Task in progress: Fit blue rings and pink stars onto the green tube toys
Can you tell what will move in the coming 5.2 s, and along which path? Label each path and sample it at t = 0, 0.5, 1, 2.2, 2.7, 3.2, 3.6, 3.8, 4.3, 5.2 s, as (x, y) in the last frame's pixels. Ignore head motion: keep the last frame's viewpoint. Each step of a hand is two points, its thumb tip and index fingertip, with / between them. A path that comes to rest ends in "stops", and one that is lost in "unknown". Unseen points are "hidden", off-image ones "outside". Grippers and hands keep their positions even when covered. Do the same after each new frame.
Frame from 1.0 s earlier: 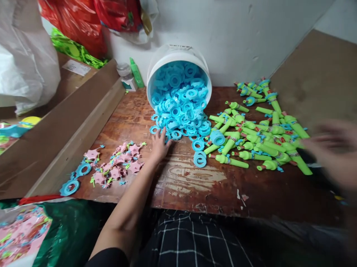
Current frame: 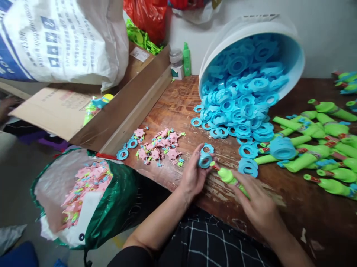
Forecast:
green tube toy: (231, 181) (217, 190) (208, 184) (235, 183) (227, 174) (233, 180) (245, 174) stops
green tube toy: hidden hidden hidden hidden hidden hidden (317, 158) (327, 156) (218, 182) (224, 173)
blue ring: (205, 159) (207, 173) (198, 171) (220, 174) (212, 166) (224, 170) (235, 165) stops
blue ring: (208, 149) (208, 149) (208, 149) (208, 149) (208, 149) (208, 149) (210, 150) (205, 146) (206, 167) (215, 168)
pink star: (139, 133) (139, 133) (140, 130) (205, 165) (204, 165) (207, 158) (218, 150) stops
pink star: hidden hidden hidden hidden hidden hidden (173, 154) (173, 154) (173, 154) (195, 162)
left hand: (201, 151)/(205, 147) (204, 169)/(207, 151) (140, 129)/(138, 124) (207, 168)/(210, 158) (208, 169)/(211, 158) (211, 167)/(209, 149) (205, 151)/(215, 142) (204, 147)/(206, 137) (206, 158)/(205, 149) (197, 163)/(196, 155)
right hand: (235, 185)/(233, 170) (210, 174)/(206, 168) (201, 176)/(203, 164) (231, 183)/(228, 173) (227, 175)/(228, 173) (233, 182)/(230, 171) (301, 153)/(306, 147) (319, 146)/(336, 137) (212, 188)/(214, 172) (220, 176)/(218, 167)

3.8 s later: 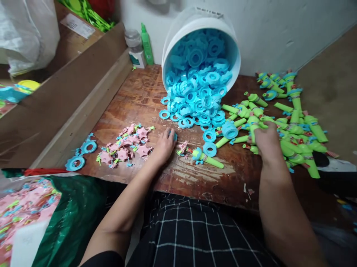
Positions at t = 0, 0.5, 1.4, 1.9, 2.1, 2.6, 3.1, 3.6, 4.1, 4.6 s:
green tube toy: (254, 132) (188, 168) (193, 159) (194, 164) (194, 164) (183, 159) (205, 150) stops
green tube toy: hidden hidden hidden hidden hidden hidden (241, 138) (245, 136) (181, 153) (172, 176)
blue ring: (175, 137) (177, 158) (186, 156) (185, 161) (185, 161) (177, 157) (198, 143) stops
blue ring: (164, 114) (164, 114) (164, 114) (164, 114) (164, 114) (164, 114) (164, 114) (164, 126) (163, 139) (161, 165)
blue ring: (229, 131) (229, 131) (229, 131) (229, 131) (229, 131) (229, 131) (229, 131) (231, 121) (215, 116) (215, 116)
pink star: (143, 151) (143, 151) (167, 154) (171, 155) (171, 155) (171, 155) (188, 130) stops
left hand: (174, 139)/(174, 129) (175, 149)/(175, 140) (169, 155)/(167, 148) (174, 157)/(174, 147) (174, 156)/(174, 146) (171, 156)/(172, 143) (175, 120)/(168, 116) (165, 123)/(159, 119) (152, 126)/(162, 125) (146, 134)/(155, 125)
right hand: (250, 126)/(258, 118) (184, 175)/(184, 160) (190, 162)/(188, 155) (191, 165)/(188, 157) (191, 165)/(188, 157) (185, 159)/(184, 159) (224, 139)/(220, 138) (245, 138)/(246, 133) (184, 161)/(182, 149) (171, 170)/(171, 183)

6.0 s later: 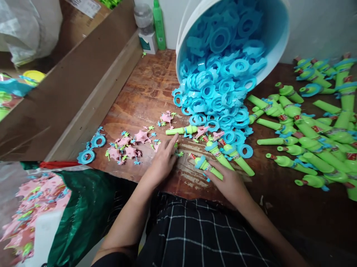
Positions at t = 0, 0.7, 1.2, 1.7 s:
green tube toy: (208, 167) (213, 165) (215, 170) (214, 170)
pink star: hidden (158, 140) (187, 156) (188, 157)
left hand: (175, 152)/(178, 135) (164, 142)/(158, 129) (190, 157)/(192, 146) (190, 159)/(192, 147)

